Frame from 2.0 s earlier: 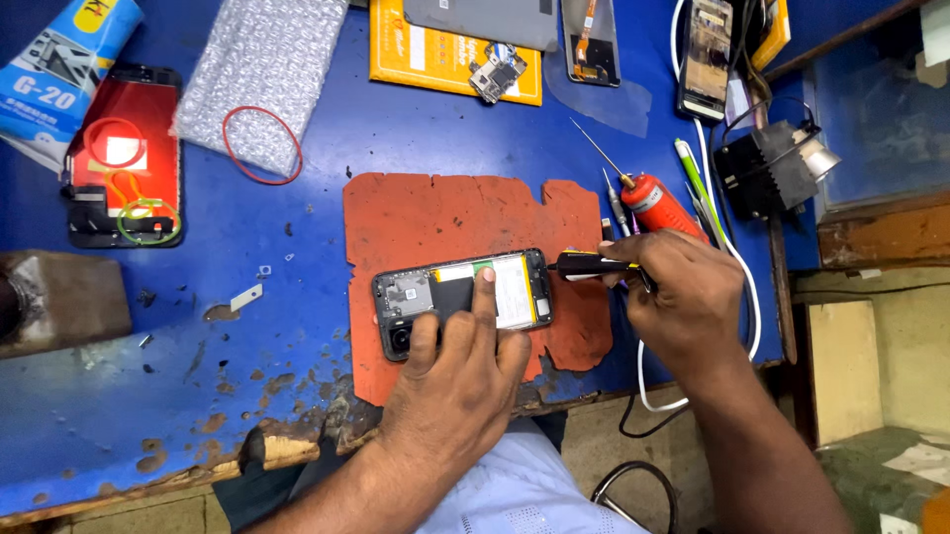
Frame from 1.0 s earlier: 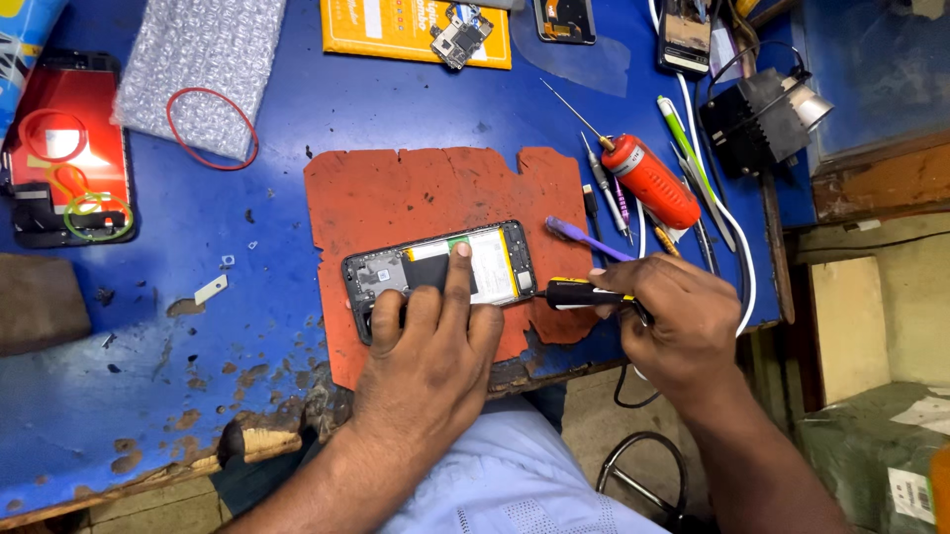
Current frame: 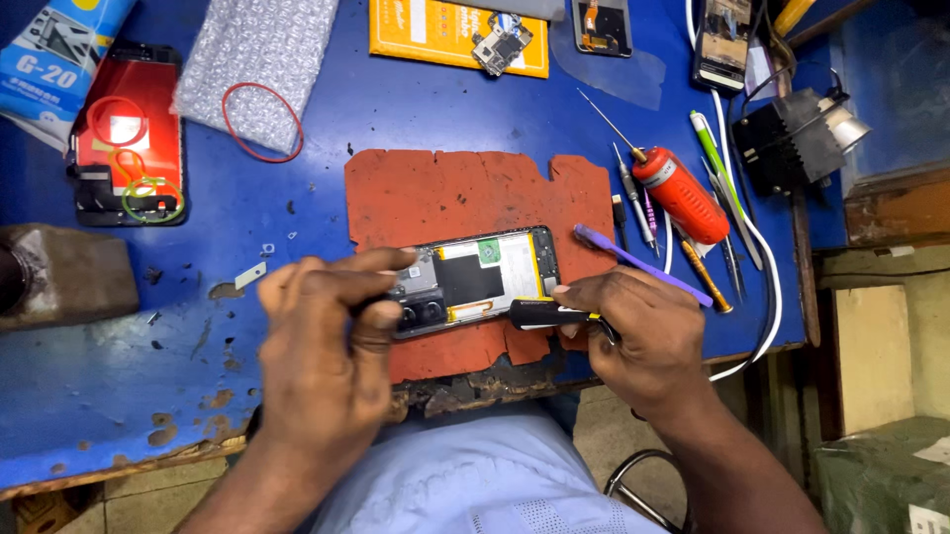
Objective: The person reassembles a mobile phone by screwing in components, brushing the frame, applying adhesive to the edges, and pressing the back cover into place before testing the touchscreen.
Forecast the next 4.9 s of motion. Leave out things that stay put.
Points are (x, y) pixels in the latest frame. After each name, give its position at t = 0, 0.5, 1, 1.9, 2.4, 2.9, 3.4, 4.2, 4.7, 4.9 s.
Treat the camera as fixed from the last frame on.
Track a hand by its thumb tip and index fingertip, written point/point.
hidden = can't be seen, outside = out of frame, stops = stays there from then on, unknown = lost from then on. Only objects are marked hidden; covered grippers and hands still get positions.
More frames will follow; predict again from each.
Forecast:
black G-21 glue tube: (552, 314) (515, 322) (483, 324) (442, 316) (438, 288) (433, 261) (538, 244) (477, 279) stops
left hand: (404, 301)/(388, 288) (272, 312)/(258, 304) (251, 324)/(246, 316) (256, 333)/(250, 320) (251, 330)/(245, 317) (257, 330)/(250, 316) (265, 342)/(244, 329) (360, 323)/(355, 304) (363, 316)/(358, 298) (357, 307)/(354, 296)
right hand: (596, 314)/(566, 292) (562, 317)/(531, 299) (531, 324)/(494, 306) (497, 310)/(451, 294) (487, 282)/(452, 266) (483, 253)/(442, 238) (561, 240)/(549, 230) (498, 290)/(478, 257) stops

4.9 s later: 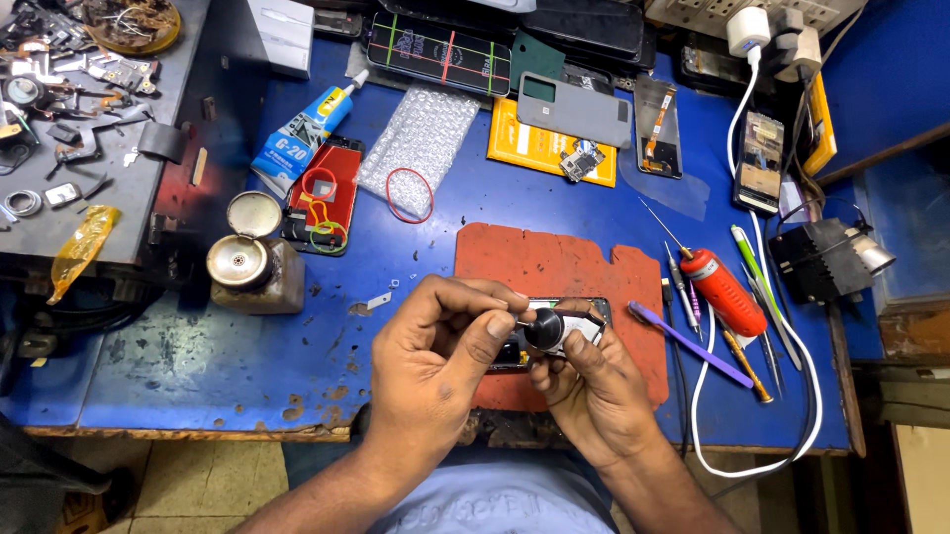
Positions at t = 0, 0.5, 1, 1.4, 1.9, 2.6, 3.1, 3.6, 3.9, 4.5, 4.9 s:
black G-21 glue tube: (558, 331) (592, 341) (564, 334) (470, 206) (461, 223) (417, 246) stops
dark grey phone back cover: (574, 110) (574, 110) (574, 110) (574, 110) (574, 110) (569, 146) (584, 153) (600, 161) (611, 166) (653, 236) (649, 252)
left hand: (499, 319)/(496, 312) (493, 315)/(488, 311) (557, 358)/(562, 289) (480, 235)/(469, 192) (468, 234)/(468, 190) (590, 301)/(630, 259) (723, 341)/(749, 183) (684, 247)/(666, 115) (700, 299)/(733, 168) (599, 51)/(588, 52) (581, 139)/(603, 143)
right hand: (578, 337)/(562, 316) (578, 351)/(599, 322) (610, 366)/(561, 317) (784, 171)/(783, 154) (685, 130)/(701, 113) (654, 166)/(639, 132) (615, 344)/(570, 300) (672, 232)/(590, 179) (671, 209)/(600, 159) (733, 218)/(658, 178) (736, 231)/(643, 185)

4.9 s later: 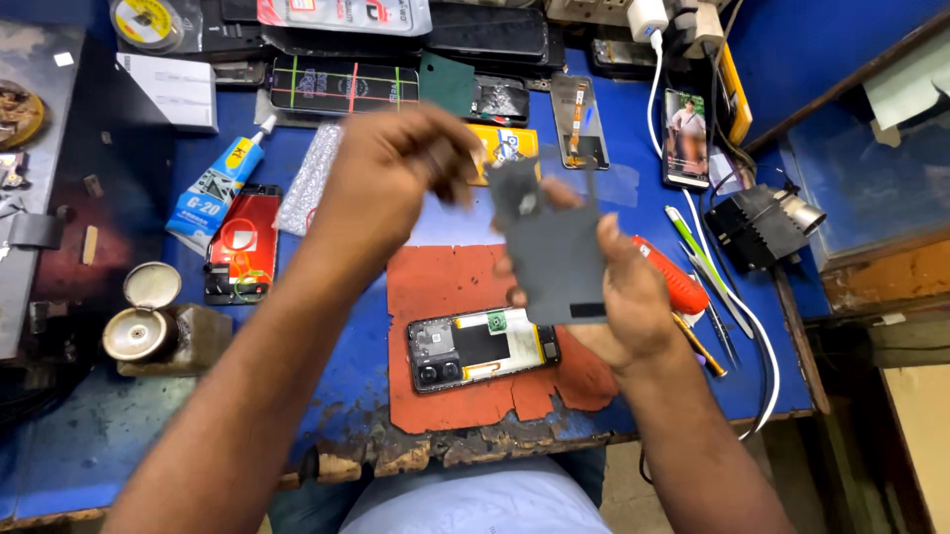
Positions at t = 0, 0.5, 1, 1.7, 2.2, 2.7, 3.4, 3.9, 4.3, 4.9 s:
black smartphone under repair: (481, 347) (481, 347) (481, 347) (481, 347) (481, 347) (481, 347) (462, 339) (471, 335) stops
dark grey phone back cover: (552, 245) (551, 191) (549, 133) (595, 259) (523, 304) (470, 337) (468, 341) (477, 337) stops
left hand: (461, 144)/(484, 144) (628, 210)/(637, 104) (645, 206)/(652, 101) (316, 386)/(270, 407) (317, 488)/(303, 484) (340, 511)/(333, 487) (413, 386)/(409, 352) (430, 383)/(420, 345) (441, 385)/(437, 345) (442, 391)/(430, 335)
right hand: (620, 213)/(534, 179) (610, 176)/(523, 126) (635, 181)/(575, 129) (636, 307)/(597, 220) (490, 468)/(484, 394) (506, 382)/(473, 341) (504, 386)/(470, 349) (497, 384)/(471, 361) (497, 388)/(472, 362) (463, 378)/(445, 356)

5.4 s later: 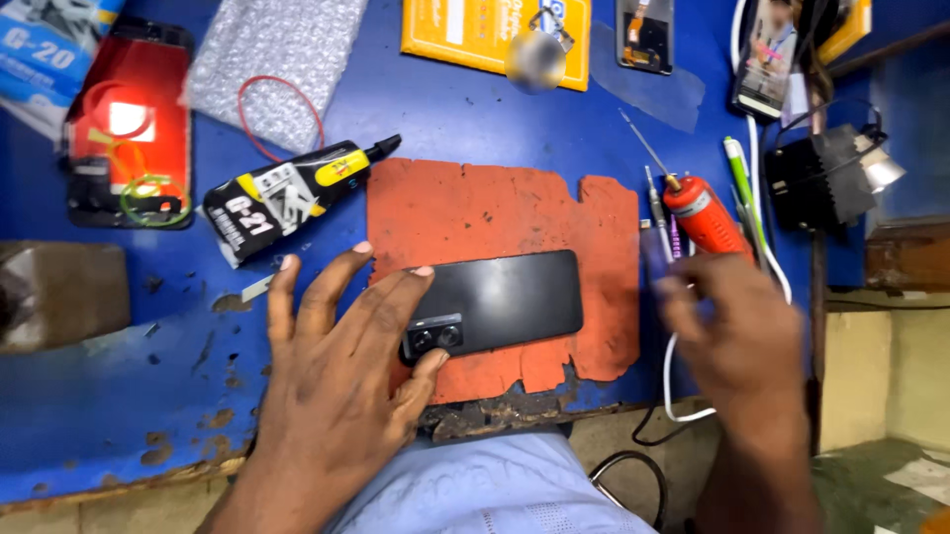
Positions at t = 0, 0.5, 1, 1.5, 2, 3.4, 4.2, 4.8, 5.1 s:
black smartphone under repair: (493, 304) (461, 318) (459, 310) (466, 307) (458, 312) (515, 318) (541, 307) (535, 301) (547, 292)
dark grey phone back cover: (493, 303) (481, 309) (482, 306) (484, 305) (483, 306) (500, 309) (511, 304) (507, 299) (511, 293)
purple toothbrush: (658, 267) (513, 268) (555, 257) (610, 348) (517, 421) (657, 264) stops
left hand: (436, 356)/(419, 272) (435, 360)/(401, 261) (435, 359)/(402, 260) (434, 360)/(403, 258) (422, 361)/(401, 257) (457, 357)/(441, 268) (478, 352)/(462, 264) (486, 355)/(469, 264) (521, 345)/(504, 252)
right hand: (671, 280)/(690, 263) (487, 290)/(499, 261) (514, 280)/(536, 256) (555, 337)/(577, 327) (511, 431)/(541, 429) (539, 351)/(535, 308) (504, 354)/(511, 318) (568, 343)/(565, 299) (574, 339)/(583, 310)

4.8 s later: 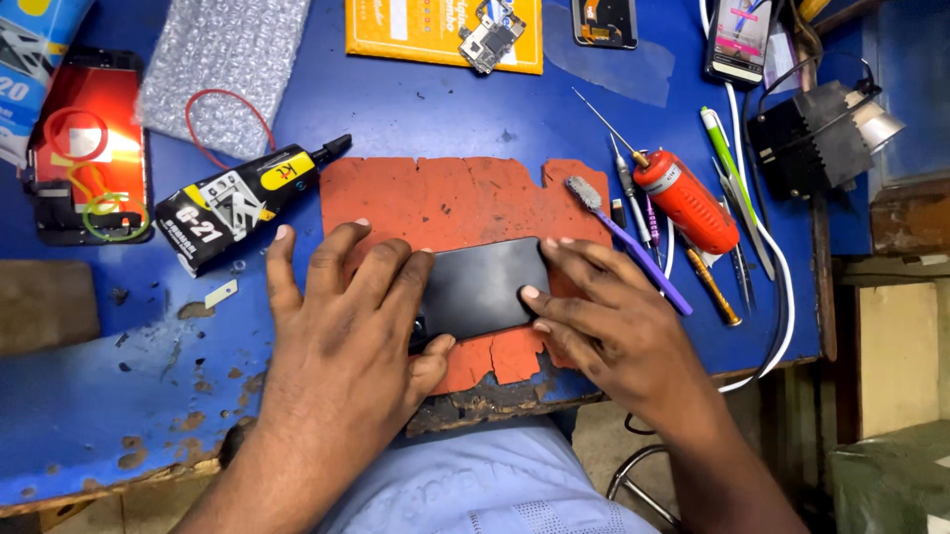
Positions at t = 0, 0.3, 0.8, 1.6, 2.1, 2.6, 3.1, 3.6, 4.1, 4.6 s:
black smartphone under repair: (468, 292) (471, 286) (484, 284) (457, 300) (446, 303) (451, 298) (450, 300) (458, 369) (436, 301) (384, 318)
dark grey phone back cover: (468, 292) (471, 286) (484, 284) (457, 300) (446, 303) (451, 298) (450, 300) (458, 369) hidden hidden
left hand: (448, 350)/(421, 260) (483, 338)/(456, 245) (506, 335)/(487, 241) (407, 366)/(370, 271) (400, 364)/(336, 287) (375, 386)/(354, 351) (373, 412)/(371, 381) (429, 421)/(421, 347) (386, 381)/(357, 252) (394, 308)/(378, 254)
right hand: (537, 333)/(529, 289) (542, 329)/(547, 299) (541, 335)/(546, 308) (519, 341)/(515, 290) (516, 341)/(513, 293) (516, 339)/(515, 294) (495, 351)/(492, 297) (477, 425)/(477, 355) (489, 342)/(479, 314) (448, 365)/(467, 284)

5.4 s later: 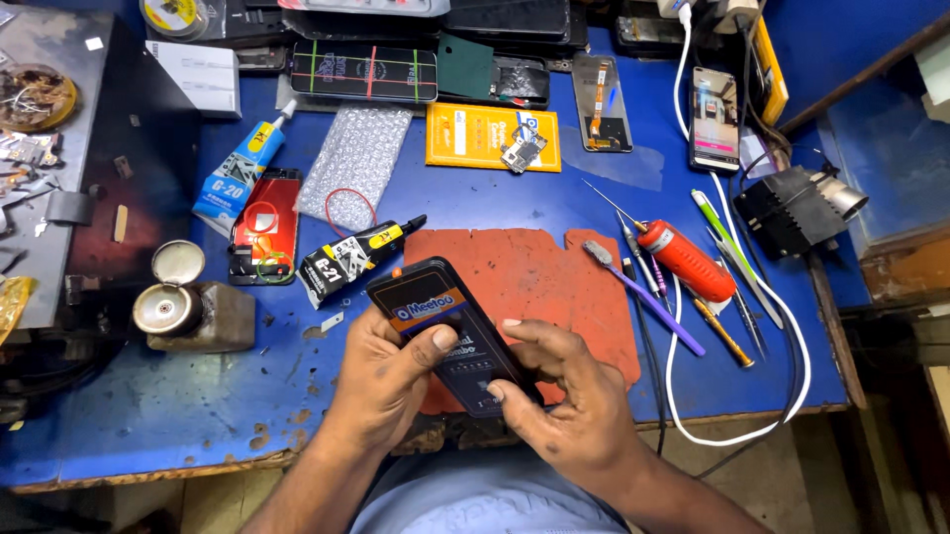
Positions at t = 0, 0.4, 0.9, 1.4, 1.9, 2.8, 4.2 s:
black smartphone under repair: (451, 338) (451, 337) (465, 328) (473, 299) (492, 213) (488, 222) (451, 188)
left hand: (446, 332)/(442, 298) (456, 327)/(452, 299) (471, 317)/(471, 287) (419, 263)/(481, 238) (418, 159)/(530, 182) (435, 167)/(516, 196) (392, 145)/(488, 170)
right hand: (499, 389)/(513, 323) (497, 384)/(503, 319) (506, 373)/(519, 307) (505, 342)/(563, 242) (515, 265)/(553, 162) (502, 222)/(495, 134) (510, 249)/(508, 232)

